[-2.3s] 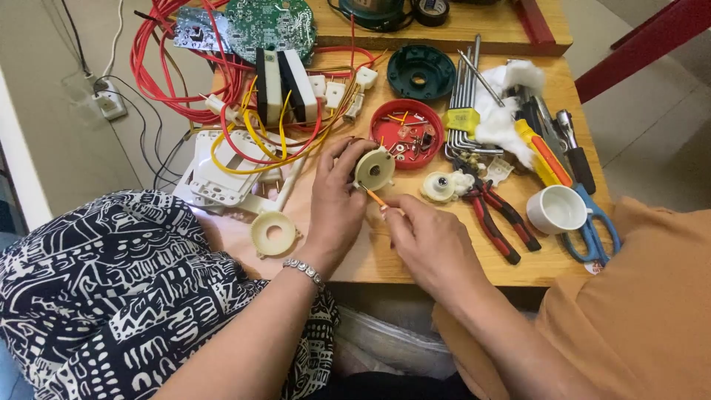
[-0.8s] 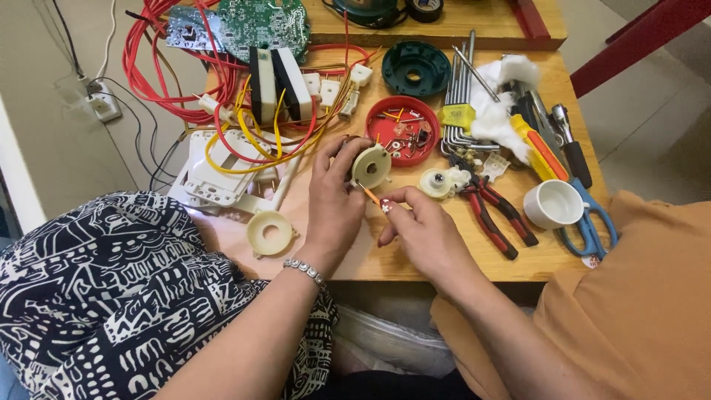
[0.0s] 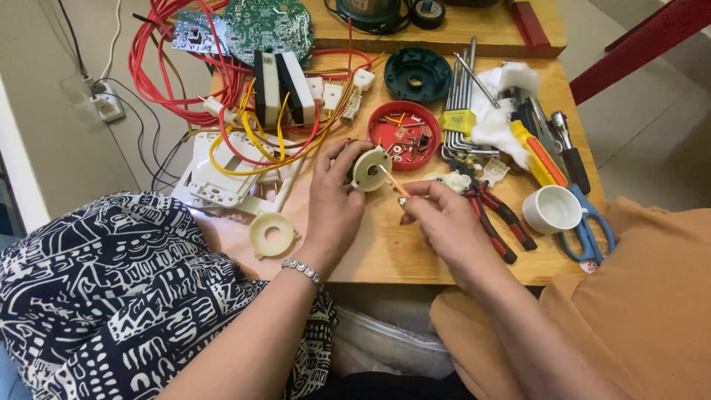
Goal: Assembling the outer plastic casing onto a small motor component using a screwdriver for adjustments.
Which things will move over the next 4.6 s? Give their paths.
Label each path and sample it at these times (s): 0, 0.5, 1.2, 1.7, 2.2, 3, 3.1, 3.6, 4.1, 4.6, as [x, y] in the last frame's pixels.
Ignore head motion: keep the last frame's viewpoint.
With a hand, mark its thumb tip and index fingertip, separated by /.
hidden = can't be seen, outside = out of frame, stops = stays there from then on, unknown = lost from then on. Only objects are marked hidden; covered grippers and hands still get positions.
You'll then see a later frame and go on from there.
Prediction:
small motor with cream plastic end plate: [369, 169] [370, 168] [370, 170] [369, 169] [358, 168] [375, 171] [377, 171] [375, 172] [376, 174] [385, 179]
small orange screwdriver: [398, 186] [412, 178] [415, 178] [408, 176] [418, 178] [415, 186] [415, 185] [417, 209] stops
cream gear carrier with metal shaft: [441, 180] [441, 180] [441, 180] [441, 180] [441, 180] [441, 180] [441, 180] [441, 180] [433, 181] [427, 162]
left hand: [349, 195]/[372, 146] [351, 194]/[373, 145] [352, 195]/[378, 149] [353, 194]/[376, 149] [382, 186]/[351, 149] [396, 192]/[362, 163] [397, 193]/[364, 162] [395, 195]/[361, 161] [394, 198]/[361, 162] [398, 203]/[373, 160]
right hand: [404, 201]/[400, 189] [418, 194]/[415, 181] [429, 188]/[419, 173] [420, 189]/[413, 178] [409, 187]/[403, 188] [420, 204]/[414, 188] [418, 202]/[415, 188] [461, 171]/[458, 167] [435, 183]/[446, 167] [445, 156]/[434, 167]

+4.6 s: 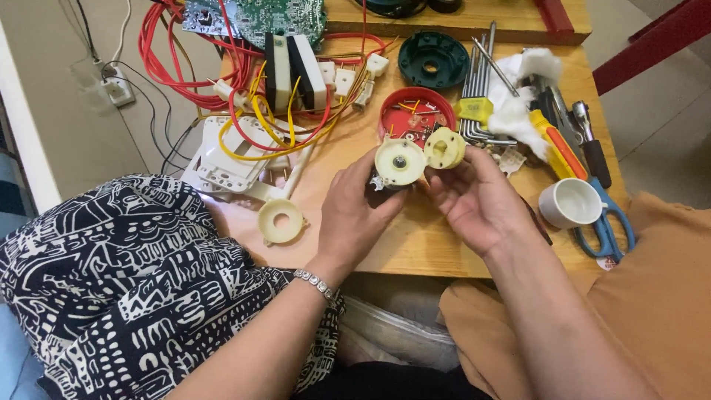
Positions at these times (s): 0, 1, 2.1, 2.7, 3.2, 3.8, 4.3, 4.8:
cream gear carrier with metal shaft: [443, 148] [399, 156] [399, 156] [442, 135] [461, 134] [408, 146] [396, 156] [394, 155]
right hand: [459, 144]/[448, 155] [408, 159]/[407, 135] [406, 158]/[413, 135] [452, 137]/[439, 131] [475, 141]/[453, 146] [406, 147]/[420, 128] [398, 159]/[407, 139] [393, 157]/[404, 141]

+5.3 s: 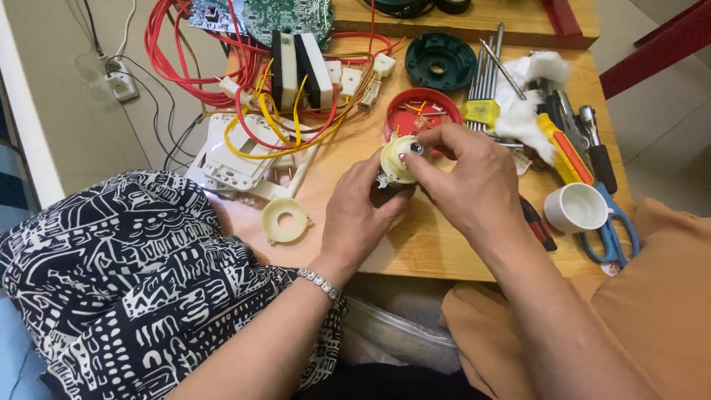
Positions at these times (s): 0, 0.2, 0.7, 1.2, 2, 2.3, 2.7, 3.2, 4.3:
left hand: [416, 193]/[390, 146] [414, 194]/[391, 146] [409, 196]/[389, 146] [411, 193]/[387, 144] [407, 195]/[385, 146] [408, 190]/[383, 145] [414, 189]/[380, 128] stops
right hand: [405, 158]/[418, 143] [401, 155]/[411, 141] [403, 159]/[416, 145] [405, 162]/[421, 134] [397, 187]/[420, 129] [402, 184]/[423, 130] [503, 170]/[501, 165] [440, 178]/[439, 150] [376, 200]/[427, 131]

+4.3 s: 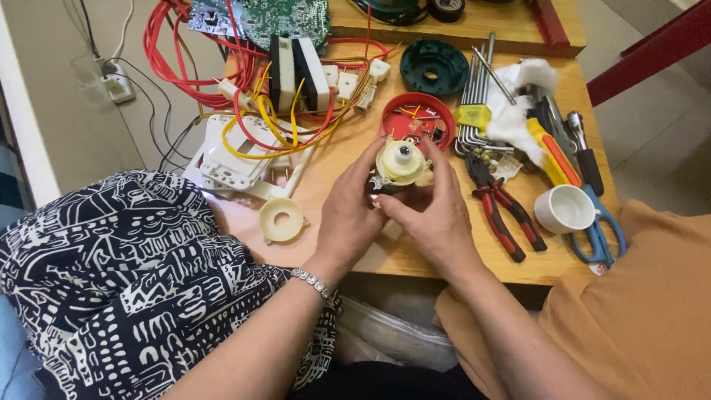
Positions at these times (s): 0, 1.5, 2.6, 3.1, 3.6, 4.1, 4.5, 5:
small motor with cream plastic end plate: [397, 178] [409, 182] [410, 181] [410, 181] [408, 182] [410, 176] stops
cream plastic ring casing: [281, 220] [281, 220] [281, 220] [327, 214] [332, 157] [416, 151] stops
left hand: [406, 195]/[383, 134] [354, 205]/[369, 182] [366, 211]/[340, 171] [354, 218]/[319, 185] [354, 149]/[324, 147] [444, 164]/[400, 100] [439, 173]/[393, 97] [437, 170]/[390, 98]
right hand: [374, 200]/[425, 135] [375, 186]/[418, 151] [376, 185]/[423, 148] [373, 184]/[422, 149] [374, 185]/[423, 146] [396, 182]/[431, 154] [399, 181]/[432, 152] [405, 176]/[431, 152]

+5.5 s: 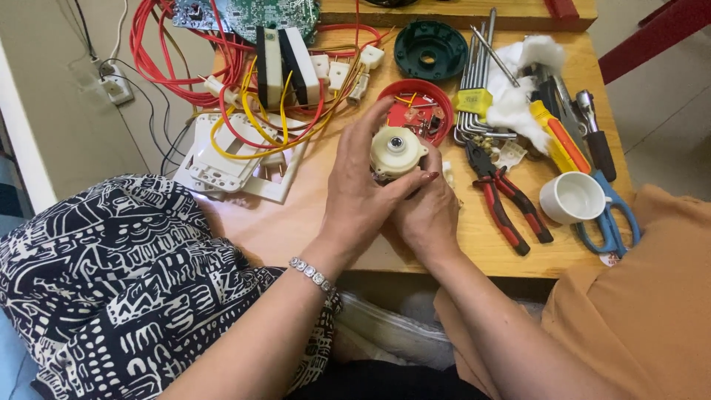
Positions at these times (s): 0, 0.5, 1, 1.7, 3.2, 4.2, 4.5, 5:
small motor with cream plastic end plate: [398, 167] [398, 168] [396, 167] [386, 164] [362, 161] stops
cream gear carrier with metal shaft: [396, 143] [395, 144] [395, 143] [387, 140] [362, 137] stops
cream plastic ring casing: [396, 151] [396, 151] [396, 152] [388, 151] [364, 147] stops
left hand: [427, 172]/[389, 101] [423, 168]/[385, 99] [423, 181]/[375, 104] [403, 180]/[382, 141] [380, 172]/[345, 118] [381, 179]/[344, 123] stops
right hand: [395, 174]/[416, 142] [396, 172]/[422, 142] [377, 179]/[417, 141] [398, 202]/[415, 130] [431, 151]/[428, 148] [449, 148]/[431, 142] [444, 142]/[439, 132] [432, 142]/[429, 138]

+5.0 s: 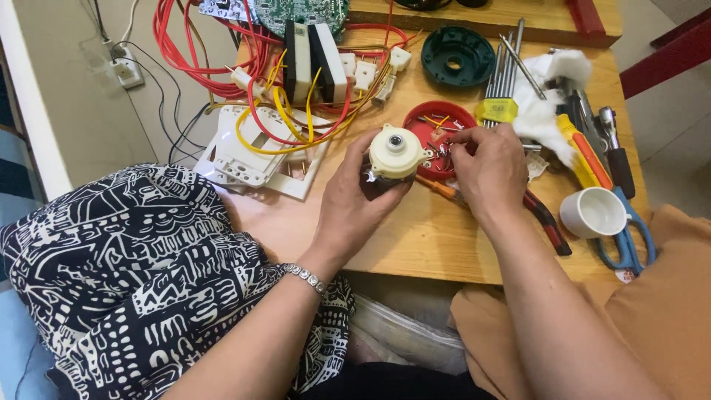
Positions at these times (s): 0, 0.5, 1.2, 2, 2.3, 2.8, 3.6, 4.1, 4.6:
small motor with cream plastic end plate: [393, 164] [393, 164] [394, 166] [391, 164] [389, 164] [378, 159] stops
cream gear carrier with metal shaft: [396, 141] [396, 142] [395, 143] [390, 143] [389, 142] [379, 138] stops
cream plastic ring casing: [397, 152] [397, 152] [396, 154] [393, 153] [392, 152] [381, 146] stops
left hand: [413, 182]/[383, 125] [414, 184]/[382, 126] [414, 184]/[380, 125] [414, 182]/[378, 125] [409, 184]/[376, 126] [401, 173]/[360, 120] stops
right hand: [458, 149]/[455, 144] [457, 147]/[458, 143] [470, 145]/[466, 139] [451, 179]/[453, 171] [420, 178]/[419, 167] [461, 166]/[467, 158] [440, 161]/[418, 153] [414, 156]/[414, 150] [417, 155]/[418, 151]

